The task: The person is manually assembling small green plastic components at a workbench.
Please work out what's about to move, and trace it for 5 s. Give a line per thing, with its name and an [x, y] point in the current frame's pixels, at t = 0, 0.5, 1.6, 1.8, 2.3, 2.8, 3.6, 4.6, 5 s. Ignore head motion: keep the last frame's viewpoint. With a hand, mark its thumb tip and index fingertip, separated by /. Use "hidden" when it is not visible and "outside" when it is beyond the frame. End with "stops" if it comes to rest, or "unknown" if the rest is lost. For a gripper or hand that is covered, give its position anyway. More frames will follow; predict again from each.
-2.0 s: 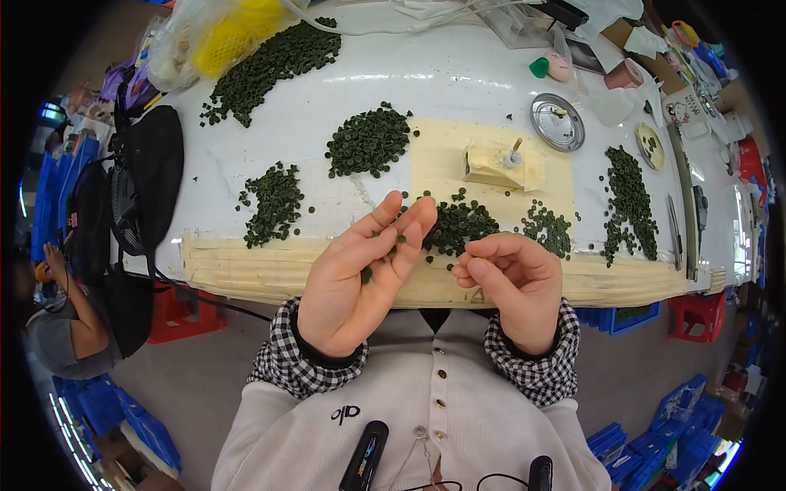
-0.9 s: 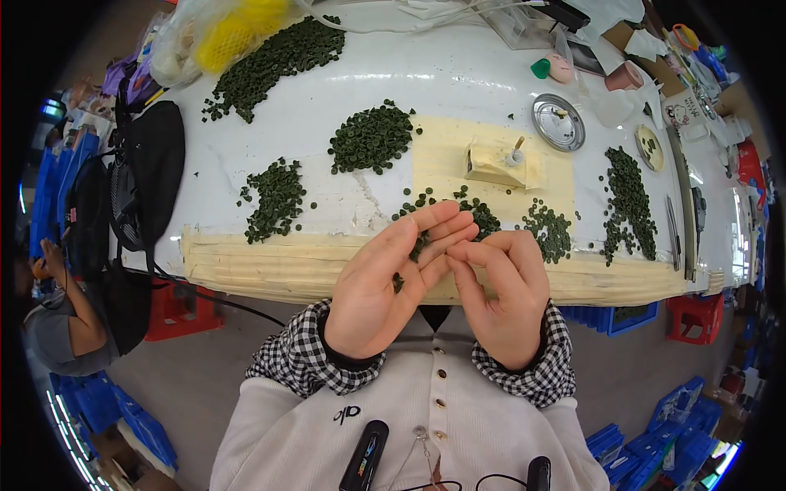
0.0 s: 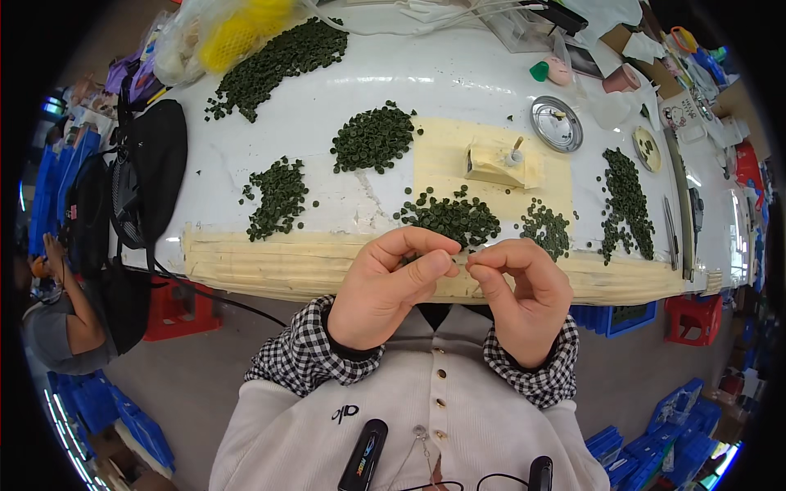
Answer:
small green plastic cap: hidden [457, 256] [455, 250] [460, 262] [465, 269] [466, 269] hidden hidden hidden
left hand: [434, 256]/[452, 246] [446, 265]/[454, 243] [442, 259]/[445, 242] [447, 269]/[454, 253] [450, 279]/[456, 270] [451, 277]/[456, 268] [427, 234]/[437, 241] [398, 222]/[426, 219] [412, 239]/[432, 231]
right hand: [477, 269]/[483, 257] [480, 263]/[480, 252] [470, 265]/[469, 247] [471, 272]/[474, 259] [475, 275]/[482, 262] [476, 273]/[473, 261] [537, 241]/[539, 231] [543, 234]/[550, 232] [562, 228]/[556, 224]

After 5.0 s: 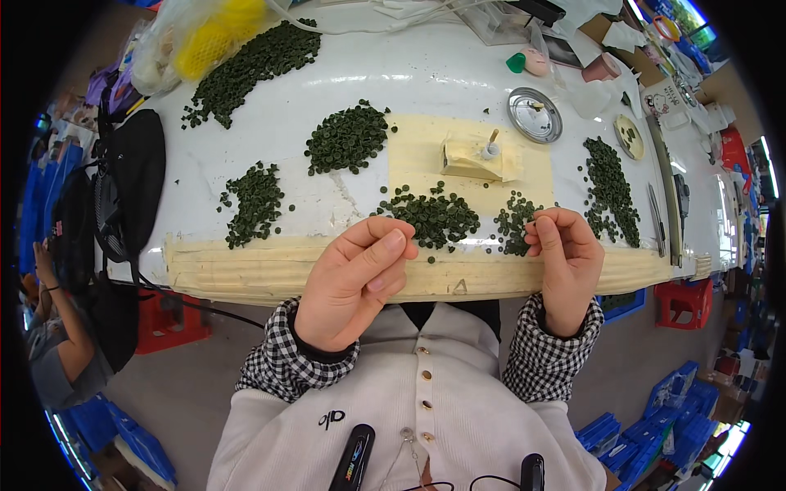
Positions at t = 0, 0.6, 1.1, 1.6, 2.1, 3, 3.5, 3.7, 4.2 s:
handful of small green plastic caps: hidden [413, 259] [404, 253] [403, 256] [408, 255] [410, 243] [409, 246] [407, 243] [417, 248]
left hand: [389, 238]/[409, 230] [452, 259]/[461, 254] [441, 253]/[448, 250] [445, 260]/[450, 254] [440, 258]/[451, 257] [449, 241]/[455, 239] [450, 247]/[451, 248] [448, 244]/[452, 241] [456, 248]/[462, 245]
right hand: [544, 220]/[537, 216] [471, 250]/[472, 246] [469, 256]/[465, 244] [516, 235]/[524, 226] [473, 262]/[476, 246] [473, 246]/[479, 230] [475, 247]/[480, 240] [483, 248]/[483, 241] [481, 255]/[480, 245]

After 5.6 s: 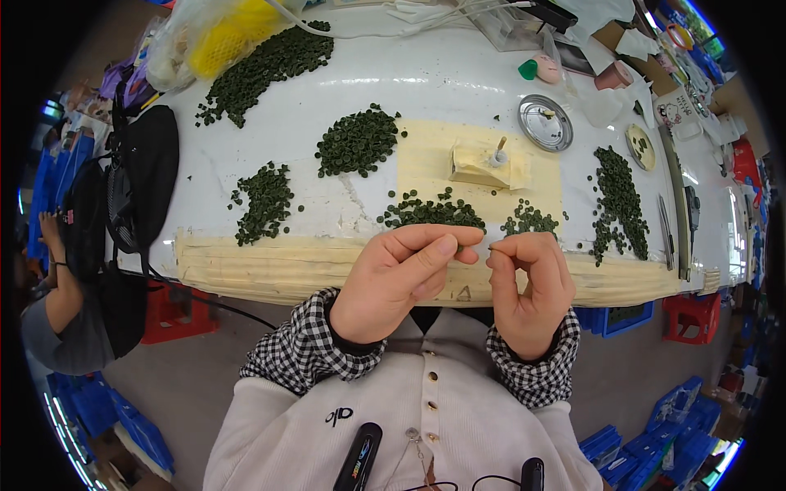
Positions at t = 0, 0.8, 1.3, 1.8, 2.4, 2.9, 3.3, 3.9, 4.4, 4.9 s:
handful of small green plastic caps: hidden [412, 255] [414, 257] [409, 258] [408, 264] [409, 264] [410, 265] [409, 266] [373, 241] hidden
left hand: [448, 246]/[472, 235] [442, 249]/[462, 237] [449, 261]/[456, 244] [450, 263]/[452, 247] [446, 266]/[455, 256] [449, 267]/[455, 259] [448, 269]/[455, 259] [445, 270]/[453, 259] [409, 232]/[418, 229] [431, 253]/[456, 244]
right hand: [495, 253]/[502, 245] [484, 258]/[491, 250] [479, 254]/[488, 247] [473, 262]/[479, 250] [473, 269]/[476, 250] [477, 265]/[478, 254] [475, 263]/[474, 255] [472, 264]/[471, 255] [490, 248]/[487, 234] [474, 251]/[477, 237]

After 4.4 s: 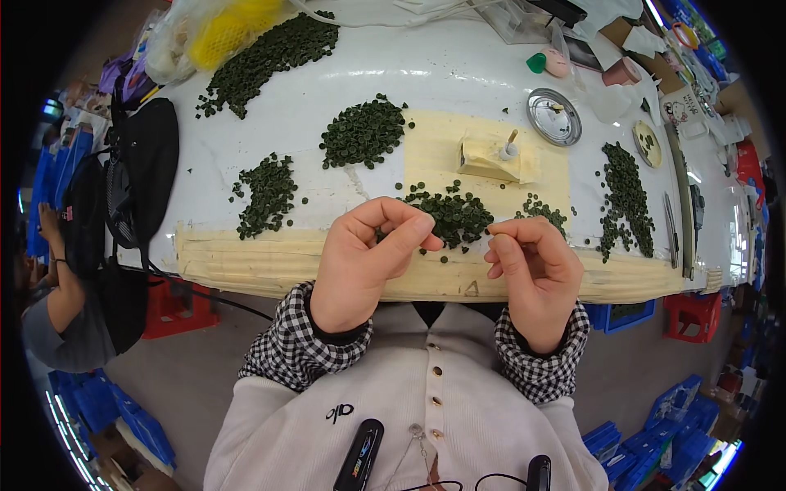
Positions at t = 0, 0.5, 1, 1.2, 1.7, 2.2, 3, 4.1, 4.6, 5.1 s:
handful of small green plastic caps: [381, 234] hidden hidden hidden hidden hidden hidden [411, 256] hidden hidden
thin green plastic disc: [486, 231] [472, 236] [470, 229] [472, 230] [485, 232] [487, 234] [467, 244] [463, 253] stops
left hand: [417, 226]/[426, 222] [440, 247]/[465, 238] [438, 243]/[463, 228] [439, 245]/[465, 228] [415, 220]/[449, 219] [423, 225]/[457, 213] [441, 243]/[457, 243] [449, 252]/[459, 251] [450, 259]/[457, 250] [450, 264]/[458, 245]
right hand: [499, 243]/[496, 229] [483, 245]/[487, 231] [482, 241]/[484, 225] [481, 241]/[488, 227] [490, 244]/[494, 232] [488, 246]/[491, 234] [478, 252]/[484, 241] [469, 260]/[477, 244] stops

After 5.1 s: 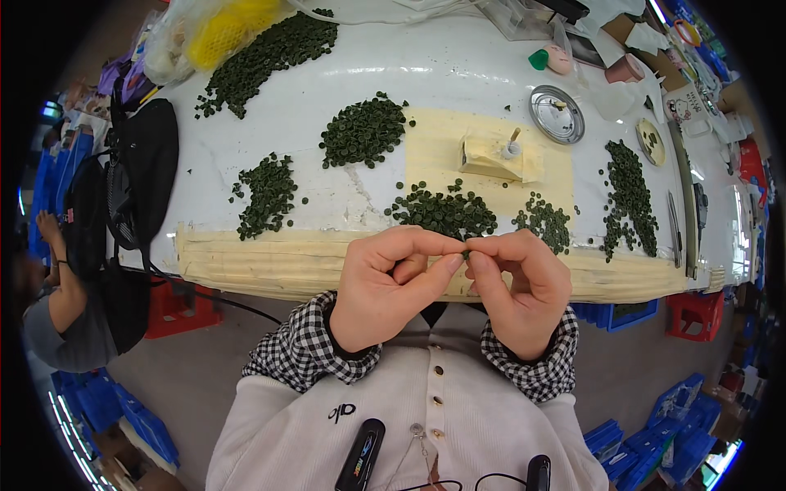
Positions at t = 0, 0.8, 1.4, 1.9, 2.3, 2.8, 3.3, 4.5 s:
left hand: [451, 265]/[460, 245] [449, 264]/[458, 245] [443, 265]/[451, 247] [449, 258]/[447, 243] [444, 259]/[453, 242] [435, 243]/[443, 226] [349, 281]/[351, 269] outside
right hand: [474, 259]/[476, 242] [473, 257]/[475, 241] [476, 258]/[473, 239] [472, 257]/[471, 236] [477, 256]/[481, 239] [483, 252]/[490, 233] [494, 237]/[500, 223] [497, 225]/[499, 210]

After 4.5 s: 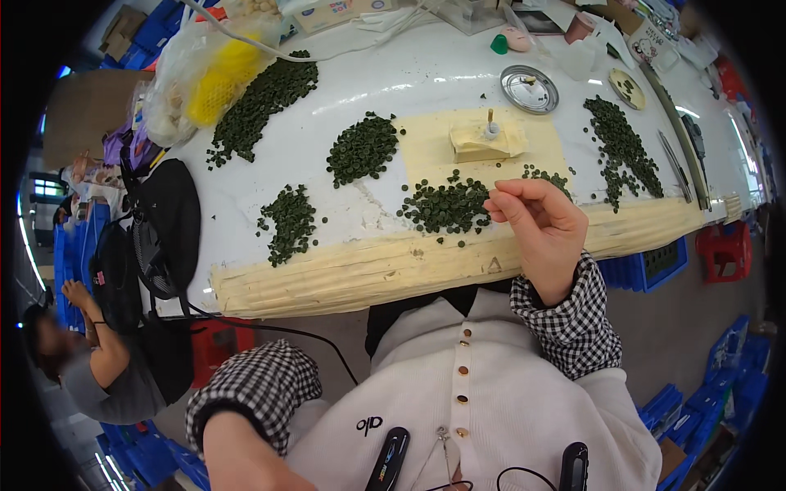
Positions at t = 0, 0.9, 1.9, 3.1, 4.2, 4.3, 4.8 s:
thin green plastic disc: hidden hidden [485, 217] [477, 223] [478, 209] [479, 208] [471, 202]
left hand: outside [408, 205]/[439, 204] [459, 211]/[477, 208] [463, 206]/[473, 217] [449, 210]/[462, 198] [447, 206]/[462, 194] [456, 204]/[466, 195]
right hand: [501, 200]/[499, 186] [490, 214]/[486, 196] [495, 224]/[495, 208] [489, 230]/[492, 212] [490, 208]/[490, 203] [486, 209]/[487, 203] [481, 203]/[482, 197]

